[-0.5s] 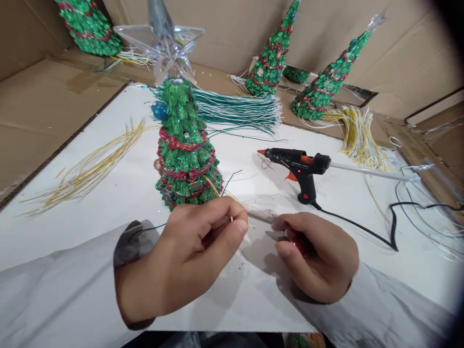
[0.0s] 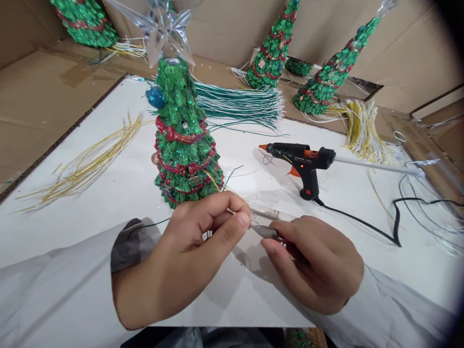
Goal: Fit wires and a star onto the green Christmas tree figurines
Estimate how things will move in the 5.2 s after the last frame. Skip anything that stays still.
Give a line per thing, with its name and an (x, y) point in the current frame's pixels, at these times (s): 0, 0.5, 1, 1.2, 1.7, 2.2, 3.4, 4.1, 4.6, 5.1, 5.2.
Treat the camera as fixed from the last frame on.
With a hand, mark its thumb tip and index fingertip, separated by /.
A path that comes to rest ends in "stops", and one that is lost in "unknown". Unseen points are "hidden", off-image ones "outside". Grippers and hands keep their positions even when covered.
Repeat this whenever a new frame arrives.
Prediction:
red thread snips: (279, 239) (279, 233) stops
left hand: (251, 213)/(244, 237) (251, 211)/(249, 232) (258, 214)/(253, 231) (260, 215)/(253, 229) (260, 215)/(253, 230) (259, 213)/(255, 230) (254, 214)/(248, 236) (253, 215)/(250, 234) (252, 218)/(248, 239) (251, 211)/(242, 234) (249, 212)/(243, 234)
right hand: (268, 239)/(267, 239) (268, 235)/(267, 232) (263, 234)/(264, 230) (262, 231)/(261, 231) (263, 231)/(263, 234) (261, 234)/(262, 238) (262, 236)/(264, 241) (261, 234)/(264, 243) (262, 230)/(267, 248) stops

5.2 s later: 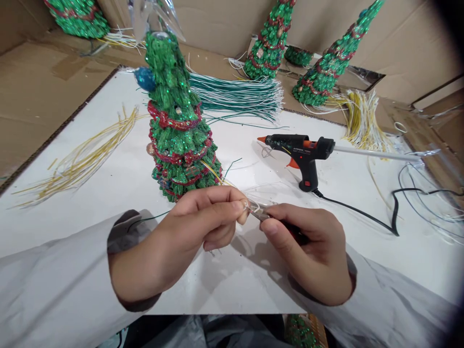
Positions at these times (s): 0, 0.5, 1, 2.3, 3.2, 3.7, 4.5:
red thread snips: (277, 220) (278, 221) (268, 199) (254, 205) stops
yellow and white wire pair: (222, 180) (222, 180) (242, 191) (259, 213) (257, 237) (261, 239) (262, 241)
left hand: (247, 201)/(240, 223) (252, 200)/(249, 222) (248, 238)/(256, 249) unknown
right hand: (258, 222)/(262, 237) (259, 220)/(263, 236) (257, 203)/(262, 201) (268, 227)/(256, 236) (267, 241)/(257, 255) (261, 242)/(251, 253) (268, 238)/(262, 246)

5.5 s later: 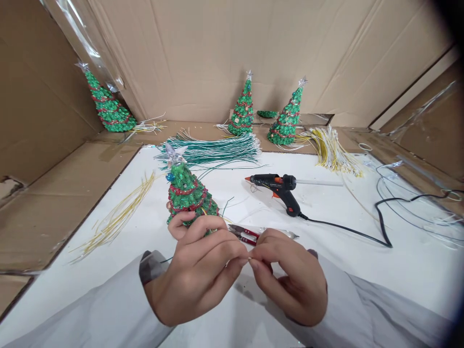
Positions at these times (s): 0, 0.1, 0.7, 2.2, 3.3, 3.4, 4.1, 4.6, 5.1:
green Christmas tree figurine with star: (188, 194) (188, 194) (188, 194) (198, 245) (202, 250) (202, 250) (202, 253) (198, 245) (203, 253)
yellow and white wire pair: (249, 258) (249, 258) (236, 234) (226, 222) (219, 216) (222, 213) (212, 217) (204, 222) (209, 215)
right hand: (257, 261)/(249, 267) (258, 260)/(250, 268) (261, 248)/(261, 258) (200, 237)/(199, 225) (200, 227)/(205, 226) (203, 222)/(209, 210) (213, 216)/(213, 222) (211, 220)/(209, 220) (213, 214)/(207, 209)

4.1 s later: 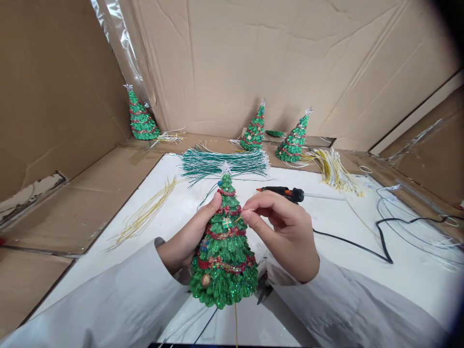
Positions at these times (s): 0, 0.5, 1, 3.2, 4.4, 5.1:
green Christmas tree figurine with star: (225, 246) (224, 239) (226, 246) (212, 210) (225, 232) (241, 262)
left hand: (225, 190)/(239, 212) (219, 192)/(236, 199) (222, 189)/(242, 197) (196, 182)/(212, 190) (214, 194)/(232, 200) (233, 209)/(253, 221)
right hand: (243, 212)/(244, 216) (241, 215)/(241, 214) (241, 211)/(237, 206) (226, 238)/(221, 236) (271, 209)/(266, 215) (247, 215)/(249, 222)

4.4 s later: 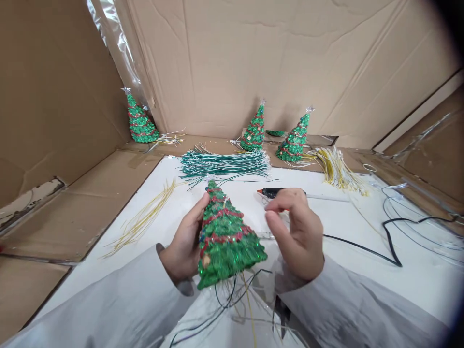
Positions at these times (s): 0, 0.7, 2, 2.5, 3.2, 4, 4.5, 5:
green Christmas tree figurine with star: (225, 237) (241, 268) (232, 258) (234, 262) (237, 266) (237, 267) (236, 268) (224, 260)
black hot glue gun: (276, 193) (276, 193) (288, 197) (306, 230) (302, 242) (300, 241) (298, 203) (291, 201)
left hand: (212, 198)/(231, 203) (232, 213)/(253, 225) (222, 211)/(241, 220) (226, 214)/(237, 227) (230, 217)/(240, 230) (231, 216)/(241, 231) (229, 216)/(238, 232) (229, 212)/(239, 223)
right hand: (271, 213)/(266, 219) (247, 220)/(249, 227) (281, 211)/(287, 209) (287, 229)/(291, 233) (288, 235)/(292, 241) (292, 239)/(294, 240) (288, 209)/(293, 215) (285, 210)/(287, 206)

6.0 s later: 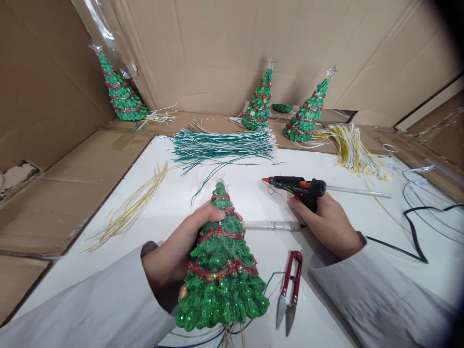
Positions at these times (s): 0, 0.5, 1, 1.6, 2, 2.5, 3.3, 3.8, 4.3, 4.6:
green Christmas tree figurine with star: (221, 261) (224, 268) (224, 269) (225, 270) (226, 268) (219, 239) (211, 204) stops
right hand: (292, 198)/(293, 192) (293, 198)/(293, 196) (292, 198)/(294, 199) (291, 199)/(293, 199) (292, 199)/(295, 202) (291, 200)/(293, 197) (292, 200)/(295, 198) stops

